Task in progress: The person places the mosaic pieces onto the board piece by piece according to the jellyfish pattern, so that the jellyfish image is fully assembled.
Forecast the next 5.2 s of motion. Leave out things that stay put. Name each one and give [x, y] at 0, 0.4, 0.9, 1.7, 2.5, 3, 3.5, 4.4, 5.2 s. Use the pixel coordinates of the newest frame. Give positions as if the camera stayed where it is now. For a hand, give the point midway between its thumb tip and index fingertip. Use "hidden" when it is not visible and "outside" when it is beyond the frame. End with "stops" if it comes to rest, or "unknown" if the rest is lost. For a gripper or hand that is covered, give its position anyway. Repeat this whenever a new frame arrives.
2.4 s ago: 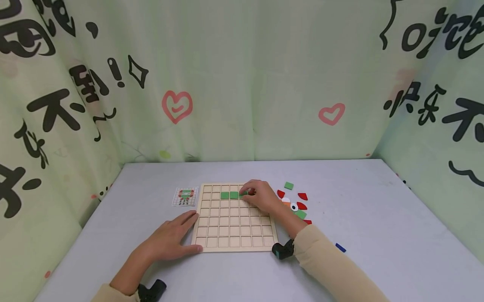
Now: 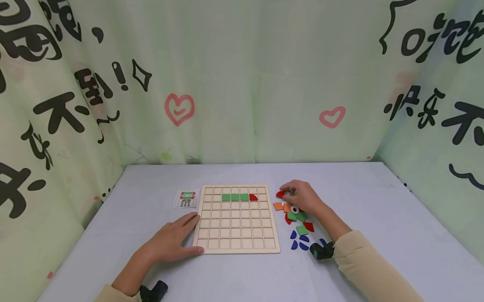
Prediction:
red quarter-circle tile: [281, 195] [271, 194] [257, 195] [240, 196] [231, 198] [224, 198] [219, 198] stops
right hand: [287, 193] [278, 192] [264, 194] [247, 195] [240, 198] [233, 198] [228, 197] [225, 199] [231, 198]

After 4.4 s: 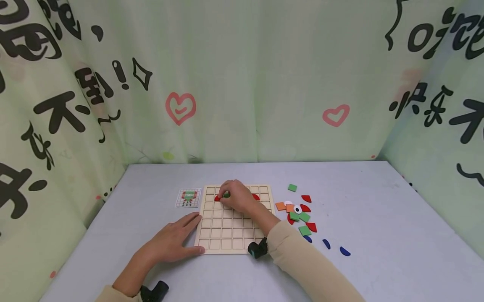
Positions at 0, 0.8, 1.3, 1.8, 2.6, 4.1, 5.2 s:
right hand: [227, 199] [233, 197] [239, 197] [251, 196] [259, 196] [285, 204] [279, 204]

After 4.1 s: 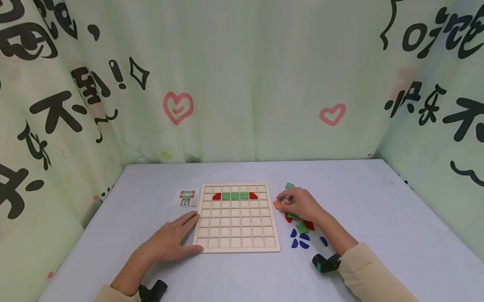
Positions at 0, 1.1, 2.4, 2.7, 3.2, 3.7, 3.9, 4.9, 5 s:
orange square tile: [278, 204] [270, 203] [254, 203] stops
right hand: [283, 203] [277, 202] [260, 203] [262, 202] [277, 199] [289, 200] [293, 201] [299, 205] [299, 205]

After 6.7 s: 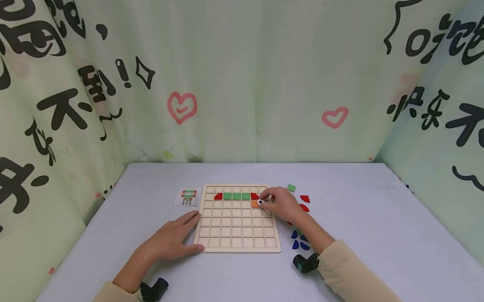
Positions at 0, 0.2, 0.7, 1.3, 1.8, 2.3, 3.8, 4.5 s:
white round eye tile: [261, 202] [258, 202] [258, 202] [252, 203] [246, 203] stops
right hand: [265, 201] [263, 202] [264, 202] [258, 203] [253, 203] [252, 204] [293, 199] [290, 204]

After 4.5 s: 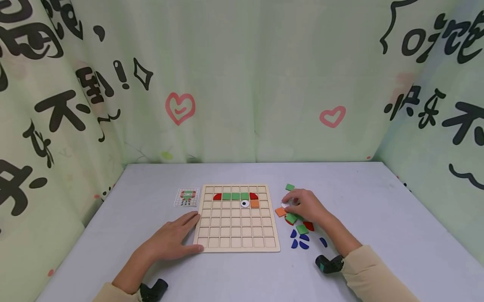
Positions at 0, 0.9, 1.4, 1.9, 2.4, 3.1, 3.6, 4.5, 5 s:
white round eye tile: [286, 204] [286, 202] [283, 202] [283, 202] [276, 200] [261, 202] [252, 203] [243, 200] [235, 200]
right hand: [289, 204] [289, 199] [286, 201] [287, 201] [281, 200] [267, 203] [259, 204] [250, 199] [241, 201]

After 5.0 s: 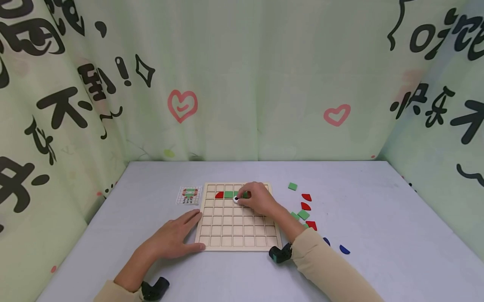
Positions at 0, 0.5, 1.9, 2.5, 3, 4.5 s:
right hand: [243, 199] [237, 203] [252, 201] [271, 203] [282, 208] [284, 206]

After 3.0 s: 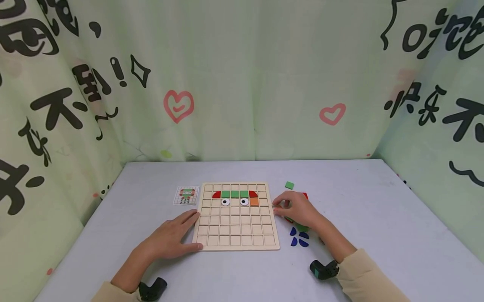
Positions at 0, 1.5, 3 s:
orange square tile: [278, 211] [274, 205] [248, 201]
right hand: [279, 207] [281, 205] [255, 201]

